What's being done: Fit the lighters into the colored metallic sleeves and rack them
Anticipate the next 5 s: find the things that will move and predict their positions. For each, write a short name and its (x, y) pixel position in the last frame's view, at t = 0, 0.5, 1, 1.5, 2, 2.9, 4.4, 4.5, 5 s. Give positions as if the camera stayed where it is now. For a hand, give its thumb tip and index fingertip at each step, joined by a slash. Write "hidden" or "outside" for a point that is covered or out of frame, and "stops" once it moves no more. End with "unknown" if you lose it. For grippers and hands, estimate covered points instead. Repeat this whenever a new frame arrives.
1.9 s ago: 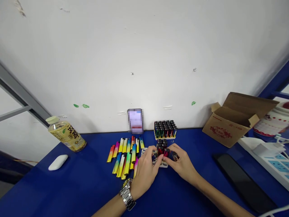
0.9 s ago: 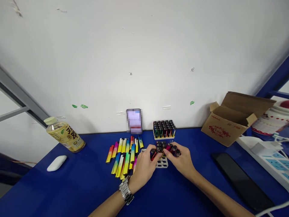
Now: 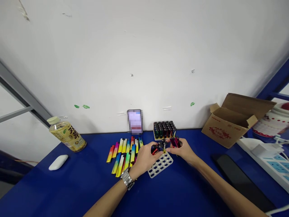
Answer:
white perforated lighter rack: (159, 163) (159, 163) (159, 163) (159, 163) (159, 163) (159, 163) (164, 168) (161, 166) (158, 166)
bunch of red and blue metallic lighters: (155, 149) (145, 144) (130, 157) (138, 161) (130, 163) hidden hidden hidden hidden
bunch of pink and gold metallic lighters: (176, 143) (172, 144) (176, 144) (150, 151) (149, 150) hidden hidden hidden hidden
blue and gold lighter: hidden hidden hidden hidden (150, 159) (150, 159) (153, 166) (152, 164) (162, 152)
left hand: (163, 151)/(160, 146) (152, 142)/(148, 143) (136, 159)/(127, 163) (141, 157)/(135, 161) (134, 154)/(130, 157) (123, 151)/(120, 151) (150, 176)/(153, 153) (150, 173)/(152, 151) (153, 171)/(155, 159)
right hand: (165, 149)/(165, 143) (164, 149)/(166, 148) (168, 146)/(172, 147) (146, 149)/(154, 150) (142, 145)/(155, 145) (154, 142)/(153, 139) (168, 164)/(166, 163) (165, 162)/(163, 159) (158, 155)/(158, 158)

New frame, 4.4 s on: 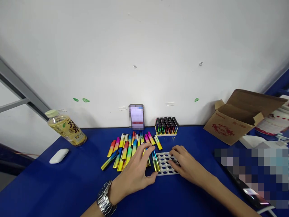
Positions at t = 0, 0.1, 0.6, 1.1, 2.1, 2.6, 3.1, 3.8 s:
blue and gold lighter: (155, 161) (155, 159) (165, 147) (176, 149) (171, 152) (167, 146) (155, 149) (152, 150)
left hand: (153, 171)/(156, 148) (152, 168)/(155, 146) (156, 166)/(159, 155) (156, 168)/(159, 168) (155, 170)/(158, 168) (155, 169)/(157, 167) (145, 157)/(146, 150) (145, 159)/(144, 153)
right hand: (170, 160)/(168, 158) (167, 158)/(165, 154) (161, 150)/(161, 153) (170, 146)/(176, 158) (167, 151)/(173, 160) (163, 146)/(162, 145) (157, 147)/(150, 148) (154, 153)/(152, 143)

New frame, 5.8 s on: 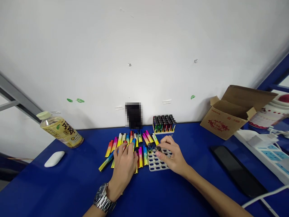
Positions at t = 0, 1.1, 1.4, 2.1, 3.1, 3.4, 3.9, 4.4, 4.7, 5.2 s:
silver and gold lighter: (157, 149) (152, 152) stops
dark blue and gold lighter: hidden (138, 154) (138, 158) (172, 142) (167, 147) (166, 148) (155, 151) (153, 156) stops
pink and gold lighter: hidden hidden hidden (135, 164) (135, 164) (135, 164) (135, 164) (136, 163) (138, 160) (176, 144)
left hand: (133, 151)/(135, 145) (138, 151)/(137, 147) (139, 156)/(134, 159) (133, 123)/(135, 127) (133, 153)/(133, 158) (132, 154)/(128, 162) (140, 165)/(139, 155) (135, 174)/(138, 145) (139, 168)/(136, 144) (137, 159)/(140, 154)
right hand: (157, 150)/(157, 151) (153, 154)/(155, 162) (152, 154)/(156, 164) (175, 138)/(168, 139) (165, 140)/(167, 154) (165, 137)/(163, 151) (157, 151)/(155, 152) (153, 156)/(160, 165) (154, 162)/(158, 169) (166, 145)/(167, 148)

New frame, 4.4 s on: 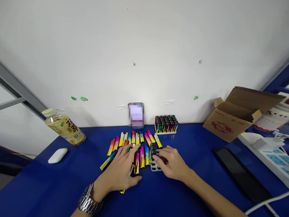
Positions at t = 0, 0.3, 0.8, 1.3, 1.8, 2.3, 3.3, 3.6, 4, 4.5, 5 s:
pink and gold lighter: (137, 162) (140, 159) (178, 145) (172, 149) (170, 150) (164, 150) (157, 157) (155, 160) stops
pink and gold lighter: (142, 157) (142, 157) (142, 157) (142, 157) (142, 157) (140, 160) (143, 159) (144, 159) (149, 166) (171, 140) (173, 145)
left hand: (136, 173)/(140, 145) (141, 167)/(138, 143) (139, 158)/(142, 154) (143, 162)/(145, 158) (142, 162)/(145, 155) (144, 171)/(143, 159) (144, 164)/(141, 147) (145, 164)/(142, 147) (151, 175)/(153, 167) (148, 169)/(150, 166) (148, 168)/(148, 166)
right hand: (155, 156)/(162, 165) (156, 162)/(160, 169) (169, 145)/(169, 148) (170, 138)/(172, 156) (168, 139)/(170, 156) (164, 149)/(164, 154) (156, 158)/(160, 162) (153, 160)/(160, 164) (150, 170)/(156, 172) (169, 137)/(170, 138) (167, 144)/(175, 152)

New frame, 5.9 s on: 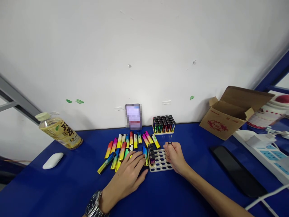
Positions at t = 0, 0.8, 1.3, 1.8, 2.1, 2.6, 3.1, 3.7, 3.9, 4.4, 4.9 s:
white perforated lighter rack: (161, 160) (161, 160) (161, 160) (161, 160) (161, 160) (162, 160) (154, 158) stops
blue and gold lighter: (150, 148) (150, 148) (150, 148) (150, 148) (150, 148) (150, 148) (140, 146) stops
pink and gold lighter: (170, 146) (161, 149) (157, 163) (153, 165) (152, 164) (152, 164) (143, 162) (143, 163) stops
blue and gold lighter: (145, 156) (142, 157) (142, 158) (140, 151) (154, 162) (169, 140) (167, 142) (162, 143) (161, 144) (153, 141) (148, 148)
left hand: (146, 169)/(148, 161) (145, 165)/(145, 166) (139, 162)/(143, 156) (137, 157)/(142, 151) (146, 172)/(150, 163) (152, 166)/(145, 143) (143, 163)/(139, 143) (143, 163)/(139, 142) (143, 163)/(140, 142) (144, 164)/(142, 143) (144, 165)/(142, 144)
right hand: (164, 146)/(170, 152) (159, 151)/(162, 150) (155, 166)/(159, 169) (154, 164)/(155, 158) (156, 164)/(149, 159) (165, 142)/(165, 139) (159, 139)/(166, 148) (156, 141)/(163, 150) (153, 140)/(159, 148) (153, 141)/(148, 139) (154, 149)/(142, 148)

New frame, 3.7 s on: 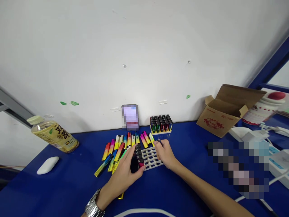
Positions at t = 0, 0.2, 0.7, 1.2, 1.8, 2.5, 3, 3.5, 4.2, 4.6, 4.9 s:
blue and gold lighter: (159, 143) (158, 144) (150, 141) (145, 149) (145, 150) (145, 150) (145, 150) (145, 150) hidden hidden hidden
silver and yellow lighter: (151, 139) (151, 139) (151, 139) (151, 139) (151, 139) (158, 134) (158, 142) (157, 143) (149, 148) (148, 150) (148, 152)
right hand: (154, 141)/(160, 150) (150, 141)/(156, 148) (150, 141)/(145, 139) (152, 150)/(139, 148) (153, 138)/(147, 138) (156, 136)/(155, 135) (154, 142)/(160, 149) (152, 143)/(159, 150) (148, 150)/(149, 148) (147, 151)/(146, 151) (148, 151)/(150, 159)

